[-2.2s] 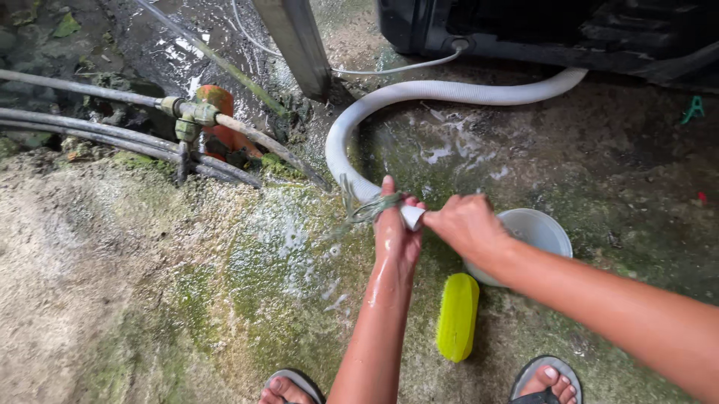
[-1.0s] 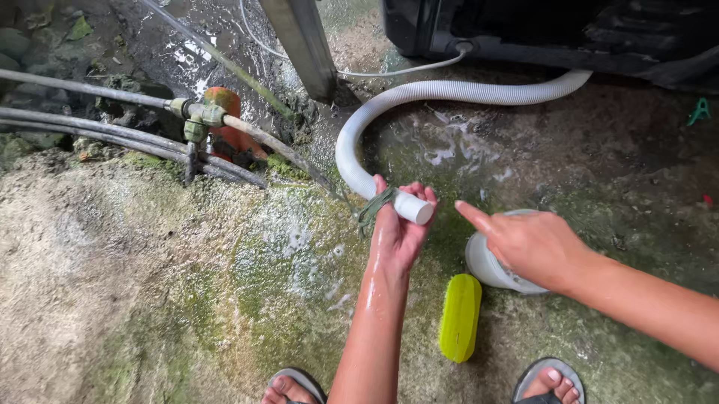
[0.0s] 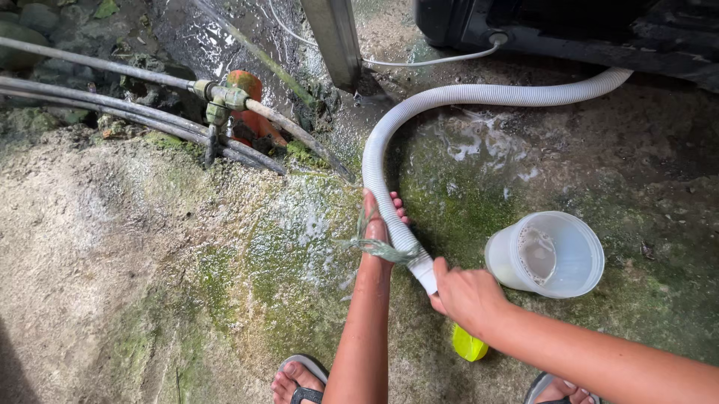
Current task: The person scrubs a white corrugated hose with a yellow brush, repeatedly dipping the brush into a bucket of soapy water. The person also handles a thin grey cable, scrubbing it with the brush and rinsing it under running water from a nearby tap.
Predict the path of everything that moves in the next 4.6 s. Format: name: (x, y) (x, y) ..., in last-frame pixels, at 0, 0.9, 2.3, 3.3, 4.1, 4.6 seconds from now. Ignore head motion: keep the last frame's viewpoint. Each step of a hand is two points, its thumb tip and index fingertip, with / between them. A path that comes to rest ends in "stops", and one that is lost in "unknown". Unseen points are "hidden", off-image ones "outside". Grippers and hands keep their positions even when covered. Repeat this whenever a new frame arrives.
white corrugated hose: (427, 99) (436, 102) (434, 94) (425, 113) (400, 128) (400, 128)
yellow scrub brush: (469, 341) (494, 219) (517, 220) (523, 232) (532, 235) (532, 235)
left hand: (367, 191)/(393, 195) (437, 209)/(426, 189) (367, 169)/(370, 179) (330, 227)/(317, 207) (422, 191)/(407, 157) (428, 189)/(417, 164)
right hand: (434, 297)/(449, 275) (490, 202)/(488, 178) (522, 233)/(532, 217) (544, 244)/(543, 238) (484, 130)/(484, 113) (467, 38)/(465, 45)

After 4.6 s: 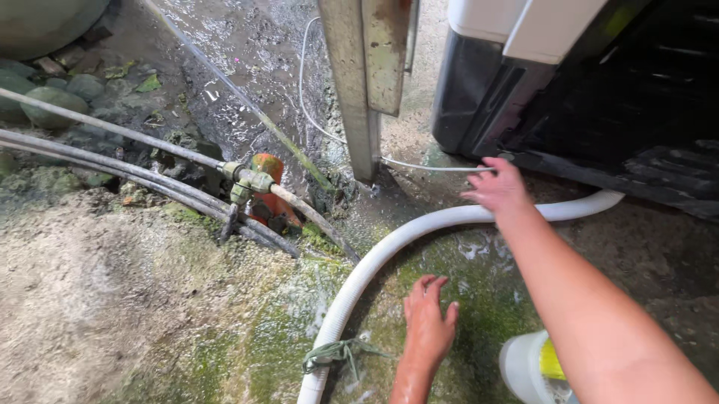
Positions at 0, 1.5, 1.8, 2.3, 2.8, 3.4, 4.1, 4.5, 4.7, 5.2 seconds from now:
yellow scrub brush: (550, 360) (565, 372) (599, 338) (422, 291) (429, 268) (437, 309) (501, 236) (505, 195) (520, 179) (448, 310)
thin grey power cable: (339, 139) (407, 279) (407, 283) (369, 305) (369, 318) (376, 315) (383, 308) (388, 296) (391, 302) (376, 322)
left hand: (456, 304)/(444, 276) (443, 317)/(449, 333) (443, 321)/(451, 334) (409, 324)/(401, 327) (414, 331)/(404, 339) (407, 338)/(416, 346) (415, 335)/(423, 346) (413, 337)/(423, 347) (418, 338)/(426, 349) (427, 355)/(426, 350)
right hand: (487, 159)/(483, 163) (603, 386)/(583, 369) (625, 335)/(597, 303) (429, 305)/(436, 282) (432, 297)/(443, 257) (458, 336)/(453, 295) (502, 269)/(509, 236) (509, 239)/(526, 205) (520, 217)/(541, 179) (459, 353)/(463, 302)

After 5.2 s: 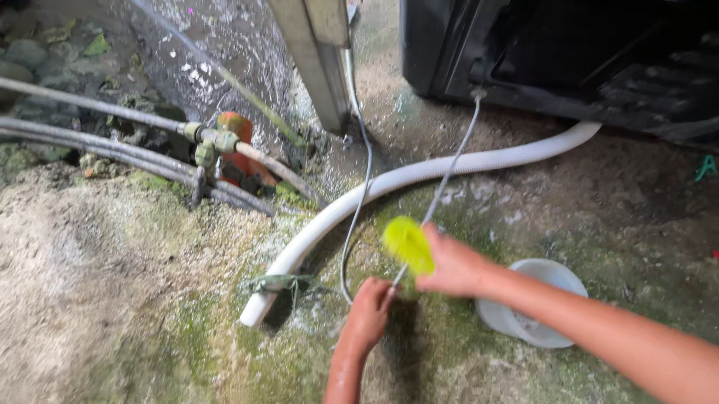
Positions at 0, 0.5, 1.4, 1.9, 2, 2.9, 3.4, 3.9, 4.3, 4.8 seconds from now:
yellow scrub brush: (410, 245) (399, 255) (375, 283) (558, 290) (547, 319) (536, 294) stops
thin grey power cable: (344, 264) (358, 281) (390, 305) (388, 299) (385, 305) (437, 314) (546, 255) (695, 214) (670, 237) (607, 238)
left hand: (393, 289)/(393, 286) (349, 275)/(330, 275) (371, 294)/(376, 293) (424, 274)/(418, 263) (427, 268)/(431, 259) (441, 322)/(425, 326) (488, 273)/(474, 278) (372, 231)/(370, 233) (316, 242)/(315, 245) (372, 219)/(381, 223)
right hand: (422, 284)/(426, 237) (422, 285)/(413, 239) (397, 312)/(385, 261) (597, 322)/(574, 260) (593, 352)/(564, 295) (543, 145)/(534, 150) (615, 263)/(582, 255) outside (707, 223)/(697, 212) (493, 300)/(485, 305)

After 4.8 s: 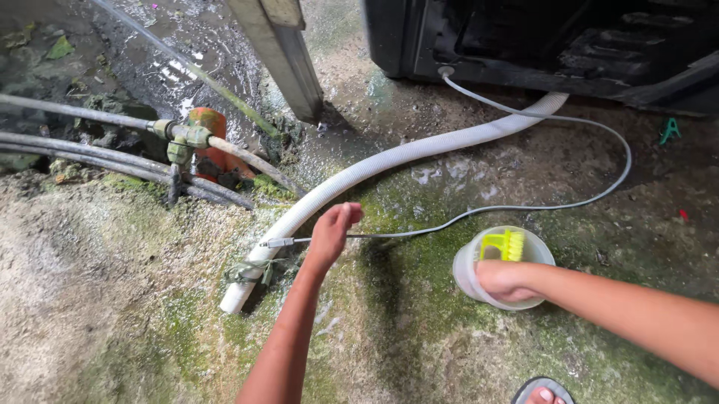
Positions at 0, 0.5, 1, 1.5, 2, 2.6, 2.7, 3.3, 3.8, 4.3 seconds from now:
thin grey power cable: (584, 203) (584, 203) (579, 204) (547, 223) (543, 224) (386, 181) (304, 190) (283, 172) (307, 239) (493, 104)
left hand: (349, 203)/(359, 206) (338, 228)/(363, 234) (305, 224)/(321, 234) (245, 211)/(276, 210) (287, 195)/(316, 197) (236, 195)/(270, 189) (274, 178)/(313, 182) (41, 141)/(101, 152) (124, 101)/(153, 104) (556, 220)/(572, 175)
right hand: (477, 274)/(470, 279) (484, 227)/(492, 241) (351, 223)/(342, 214) (332, 222)/(340, 228) (347, 206)/(350, 204) (394, 183)/(391, 190) (360, 190)/(363, 189) (447, 162)/(446, 169) (499, 136)/(466, 113) (515, 136)/(531, 7)

